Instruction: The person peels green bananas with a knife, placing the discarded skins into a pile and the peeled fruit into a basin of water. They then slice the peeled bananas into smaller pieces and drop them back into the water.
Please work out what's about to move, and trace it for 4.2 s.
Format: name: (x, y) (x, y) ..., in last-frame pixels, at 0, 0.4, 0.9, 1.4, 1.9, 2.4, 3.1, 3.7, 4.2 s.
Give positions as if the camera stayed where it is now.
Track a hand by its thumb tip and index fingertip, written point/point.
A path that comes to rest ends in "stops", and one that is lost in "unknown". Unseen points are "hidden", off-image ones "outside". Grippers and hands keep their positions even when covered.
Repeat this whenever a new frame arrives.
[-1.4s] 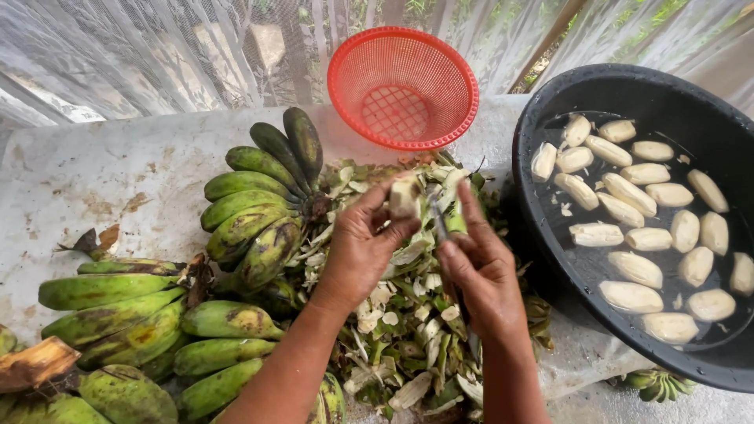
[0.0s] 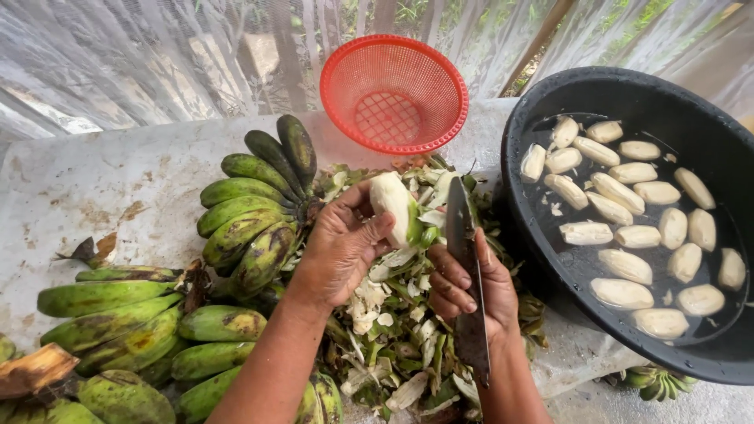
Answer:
partly peeled green banana: (394, 208) (383, 196) (373, 192) (384, 199) (381, 195) (383, 192) (382, 190) (386, 197) (396, 205)
kitchen knife: (467, 277) (460, 283) (446, 253) (419, 260) (421, 277) (423, 269) (448, 271) (424, 267) (459, 262)
left hand: (389, 216)/(397, 185) (367, 192)/(373, 172) (355, 183)/(370, 170) (374, 196)/(384, 179) (383, 200)/(367, 163) (380, 201)/(365, 159) (356, 187)/(370, 162) (364, 197)/(379, 172) (372, 198)/(392, 178)
right hand: (484, 229)/(450, 221) (478, 242)/(444, 221) (435, 247)/(455, 194) (403, 265)/(412, 211) (419, 238)/(414, 206) (411, 254)/(418, 204) (472, 228)/(440, 188) (407, 263)/(416, 203) (471, 226)/(444, 196)

